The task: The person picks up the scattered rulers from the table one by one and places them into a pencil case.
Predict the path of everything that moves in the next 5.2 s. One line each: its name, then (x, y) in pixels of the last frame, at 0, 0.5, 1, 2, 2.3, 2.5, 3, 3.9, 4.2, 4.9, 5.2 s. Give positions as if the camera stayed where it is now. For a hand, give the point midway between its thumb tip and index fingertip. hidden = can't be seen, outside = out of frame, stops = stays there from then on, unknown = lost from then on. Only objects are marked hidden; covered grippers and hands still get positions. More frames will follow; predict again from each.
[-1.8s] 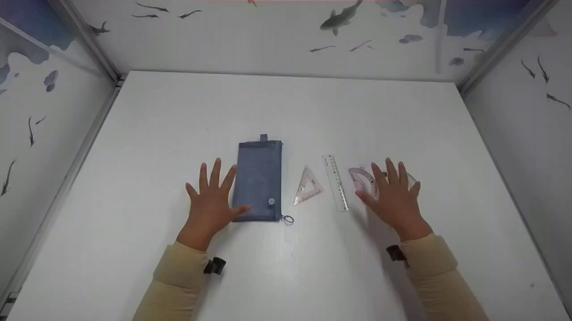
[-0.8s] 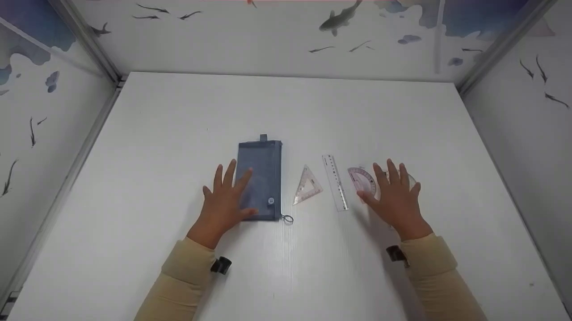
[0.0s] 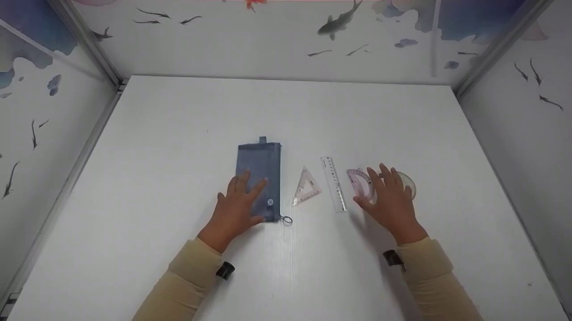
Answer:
left hand: (271, 200) (277, 206) (281, 212) (278, 212) (275, 211) stops
right hand: (366, 184) (363, 187) (357, 188) (355, 188) (358, 189) (362, 189) (377, 185) (403, 177) (409, 176) (416, 176) (417, 177)

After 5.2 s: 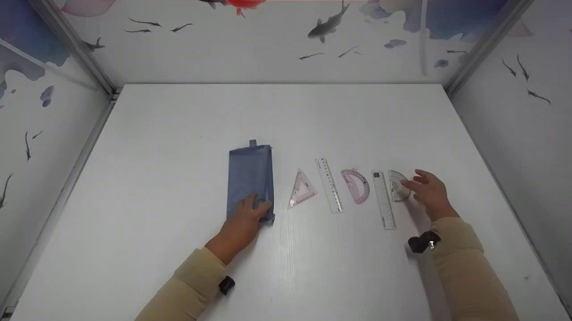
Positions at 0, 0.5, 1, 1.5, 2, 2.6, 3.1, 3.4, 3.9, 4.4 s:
clear protractor: (399, 185) (399, 185) (399, 185) (400, 185) (399, 185) (398, 185) (400, 185) (401, 185) (403, 182) (406, 176)
right hand: (412, 175) (407, 181) (405, 182) (404, 182) (402, 185) (403, 184) (405, 183) (406, 182) (410, 178) (410, 172)

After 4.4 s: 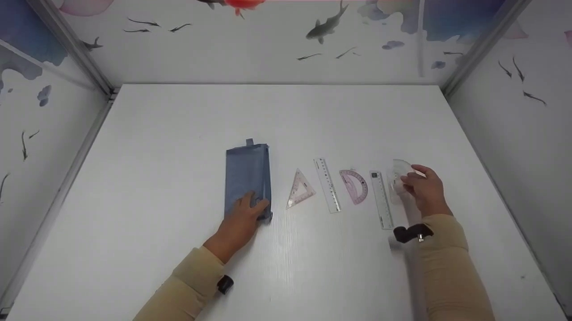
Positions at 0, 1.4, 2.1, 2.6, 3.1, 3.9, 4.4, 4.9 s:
clear protractor: (404, 176) (366, 165) (345, 164) (328, 165) (317, 166) (300, 170) (290, 173) (279, 176)
right hand: (408, 172) (372, 162) (351, 161) (336, 161) (324, 161) (307, 165) (297, 168) (286, 171)

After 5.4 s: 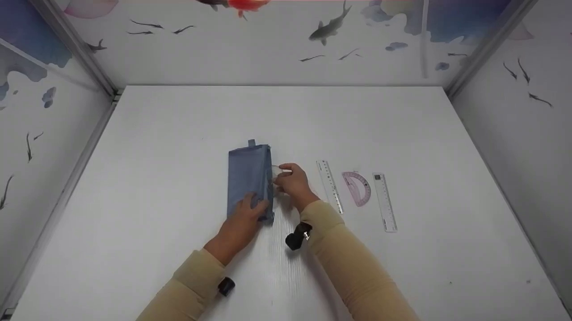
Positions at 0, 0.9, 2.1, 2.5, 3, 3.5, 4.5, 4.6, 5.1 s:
right hand: (281, 175) (276, 176) (293, 168) (301, 169) (305, 171) (311, 175) (338, 178) (342, 178) (359, 181)

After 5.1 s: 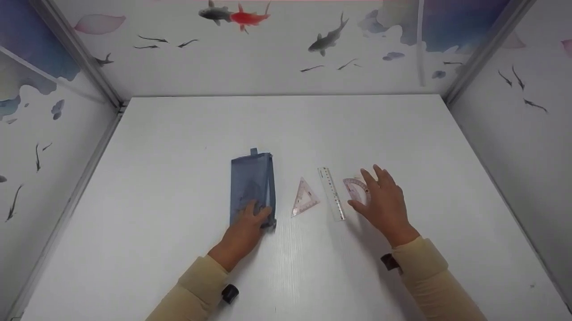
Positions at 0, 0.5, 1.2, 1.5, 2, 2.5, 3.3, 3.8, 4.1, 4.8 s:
right hand: (360, 187) (370, 188) (383, 188) (387, 192) (388, 195) (391, 198) (392, 201) (391, 204) stops

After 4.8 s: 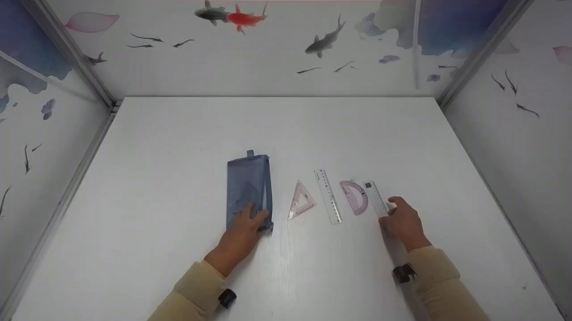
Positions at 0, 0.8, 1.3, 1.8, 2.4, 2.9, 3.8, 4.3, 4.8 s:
clear ruler with black logo: (379, 209) (379, 210) (378, 210) (380, 207) (377, 201) (372, 196) (353, 185) (342, 181) (332, 179)
right hand: (388, 211) (387, 214) (387, 212) (388, 207) (384, 199) (379, 195) (361, 185) (349, 182) (340, 179)

